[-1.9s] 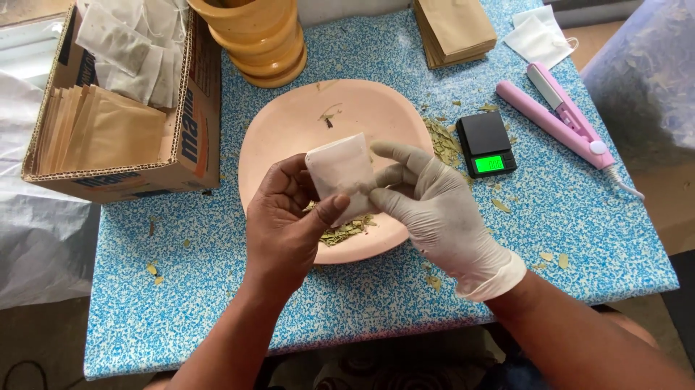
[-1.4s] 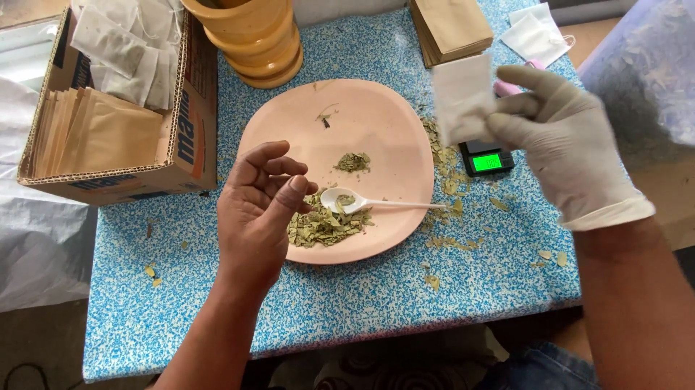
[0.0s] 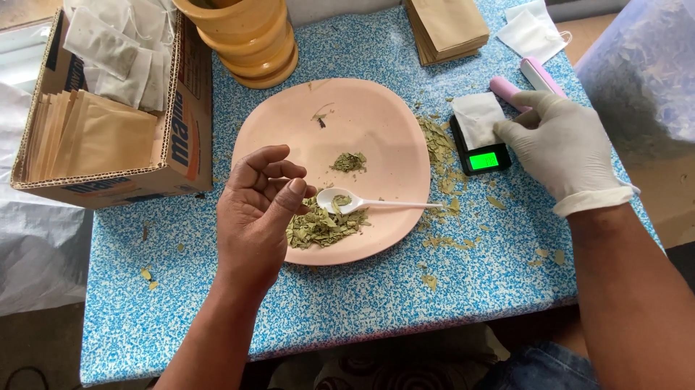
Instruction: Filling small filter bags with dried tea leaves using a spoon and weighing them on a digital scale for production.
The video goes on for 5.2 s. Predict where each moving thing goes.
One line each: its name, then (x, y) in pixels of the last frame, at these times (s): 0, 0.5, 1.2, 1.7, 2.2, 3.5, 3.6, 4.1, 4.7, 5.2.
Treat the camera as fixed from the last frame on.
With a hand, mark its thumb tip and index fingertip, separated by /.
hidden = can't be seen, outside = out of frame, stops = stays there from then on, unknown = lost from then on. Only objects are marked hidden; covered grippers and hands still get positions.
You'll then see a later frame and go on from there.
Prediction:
white filter bag with tea leaves: (479, 119) (476, 123) (444, 107) (339, 189) (310, 175) stops
left hand: (299, 181)/(289, 155) (299, 184)/(291, 156) (321, 194)/(317, 168) (330, 201)/(334, 183) (299, 185)/(299, 166) (297, 185)/(297, 170) (296, 186)/(296, 166) (296, 185)/(296, 170) (295, 185)/(297, 168) (298, 187)/(300, 174)
right hand: (500, 125)/(498, 84) (492, 123)/(499, 103) (467, 126)/(474, 100) (355, 199)/(347, 192) (495, 127)/(472, 96) (501, 132)/(467, 113) (501, 132)/(468, 113) (497, 130)/(470, 112) (517, 138)/(494, 122) (512, 142)/(490, 116)

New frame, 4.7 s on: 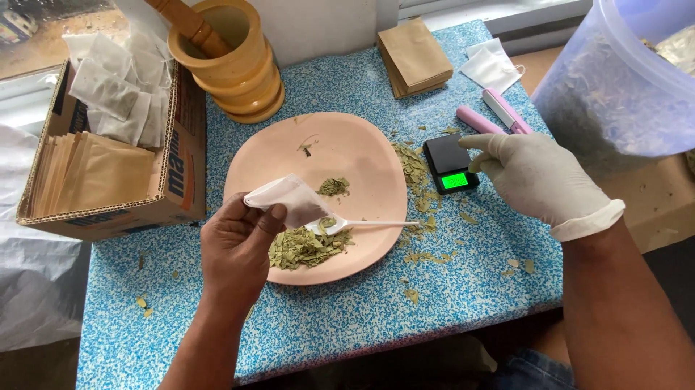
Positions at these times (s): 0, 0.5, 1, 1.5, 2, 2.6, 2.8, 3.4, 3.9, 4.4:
white filter bag with tea leaves: (290, 200) (292, 201) (306, 207) (317, 210) (399, 135) (446, 140) (447, 143) stops
left hand: (282, 210)/(283, 194) (285, 211)/(286, 199) (297, 215)/(297, 203) (312, 224)/(310, 202) (311, 224)/(303, 194) (307, 222)/(302, 193) stops
right hand: (481, 159)/(461, 145) (477, 162)/(457, 140) (381, 204)/(366, 167) (337, 228)/(329, 203) (417, 152)/(408, 153) (464, 154)/(462, 146) (466, 152)/(463, 143) (483, 126)/(487, 128) (493, 123)/(491, 125) (468, 147)/(470, 141)

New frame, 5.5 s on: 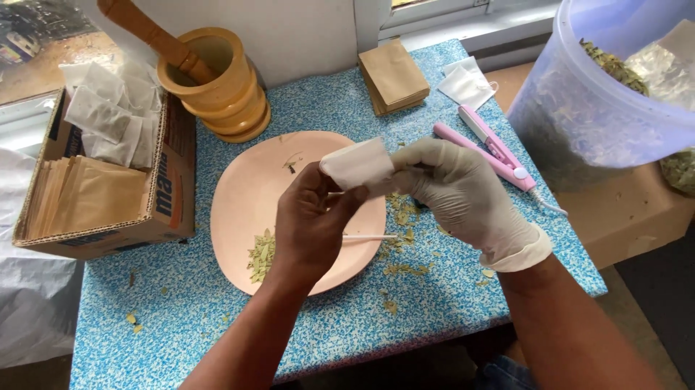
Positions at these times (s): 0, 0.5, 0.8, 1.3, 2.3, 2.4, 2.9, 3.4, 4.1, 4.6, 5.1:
white filter bag with tea leaves: (359, 169) (274, 203) (249, 218) (240, 203) (247, 210) (248, 210) (249, 212) (249, 212) (269, 220) (306, 238) (328, 221)
left hand: (364, 191)/(354, 163) (282, 223)/(271, 199) (258, 242)/(240, 212) (250, 227)/(232, 198) (258, 233)/(239, 203) (259, 235)/(240, 205) (259, 237)/(240, 205) (260, 237)/(241, 205) (278, 246)/(263, 216) (309, 259)/(302, 236) (324, 268)/(304, 225)
right hand: (391, 181)/(380, 167) (435, 168)/(412, 156) (462, 178)/(413, 172) (464, 182)/(410, 164) (462, 175)/(441, 160) (465, 178)/(441, 162) (458, 185)/(437, 169) (452, 185)/(433, 175) (424, 199)/(405, 171) (325, 261)/(317, 244) (352, 241)/(347, 224)

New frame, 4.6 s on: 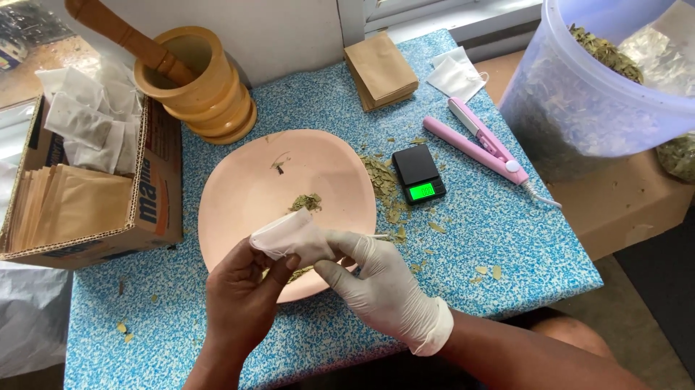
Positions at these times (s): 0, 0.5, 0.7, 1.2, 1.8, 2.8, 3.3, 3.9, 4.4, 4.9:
white filter bag with tea leaves: (293, 239) (316, 220) (365, 170) (419, 147) (415, 154) stops
left hand: (297, 260)/(290, 237) (312, 269)/(292, 226) (302, 263)/(290, 225) (301, 261)/(290, 225) (301, 260)/(291, 224) (300, 260)/(290, 225) (299, 260)/(292, 225) (300, 260)/(292, 225) (296, 259)/(288, 226) (292, 259)/(284, 226)
right hand: (313, 262)/(304, 245) (341, 241)/(335, 224) (384, 193)/(373, 186) (434, 162)/(434, 162) (433, 165)/(436, 157) (455, 145)/(451, 141) (456, 143)/(455, 141) (452, 144)/(452, 140) (432, 154)/(439, 149) (428, 153)/(437, 146)

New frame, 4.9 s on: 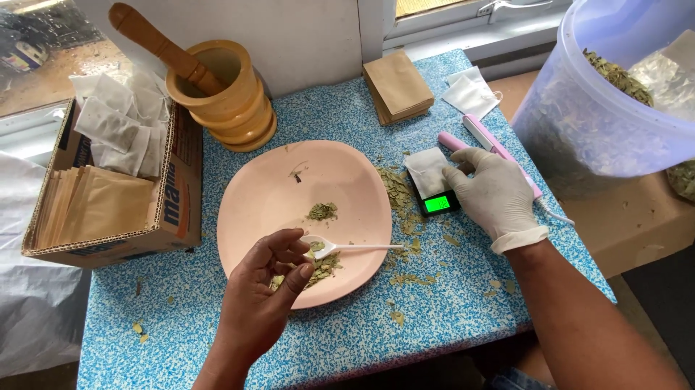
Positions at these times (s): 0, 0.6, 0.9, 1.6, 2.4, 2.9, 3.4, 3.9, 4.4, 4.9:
white filter bag with tea leaves: (429, 172) (423, 167) (371, 175) (199, 238) (221, 242) (279, 257) (294, 261) (288, 255) (296, 252) (296, 256)
white plastic spoon: (346, 247) (346, 247) (346, 247) (346, 247) (326, 237) (321, 224) (335, 247) (335, 240) (339, 241) (341, 243)
left hand: (310, 265)/(303, 233) (303, 264)/(293, 232) (293, 260)/(288, 228) (196, 241)/(196, 233) (205, 243)/(215, 245) (262, 262)/(267, 255) (280, 264)/(282, 252) (278, 278)/(269, 232) (278, 273)/(268, 232) (271, 266)/(277, 240)
right hand: (443, 166)/(451, 161) (440, 168)/(440, 146) (395, 185)/(391, 164) (319, 238)/(321, 224) (324, 248)/(323, 245) (320, 243)/(317, 225) (326, 256)/(333, 247) (333, 255)/(331, 240) (335, 254)/(335, 240) (337, 261)/(335, 247)

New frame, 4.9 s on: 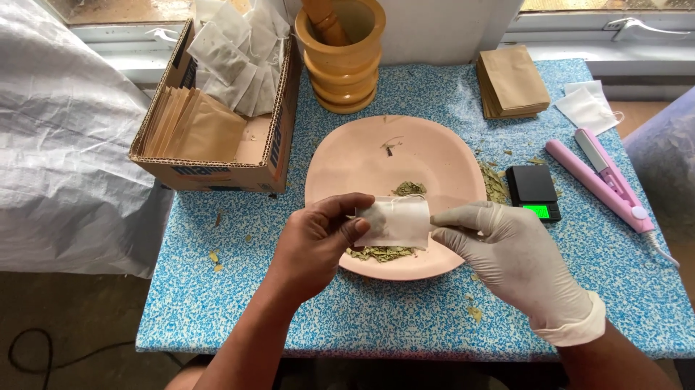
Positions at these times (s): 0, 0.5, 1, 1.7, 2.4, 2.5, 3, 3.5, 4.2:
white filter bag with tea leaves: (391, 222) (391, 225) (392, 224) (394, 225) (393, 219) (390, 218) (395, 222) (392, 219) (373, 223)

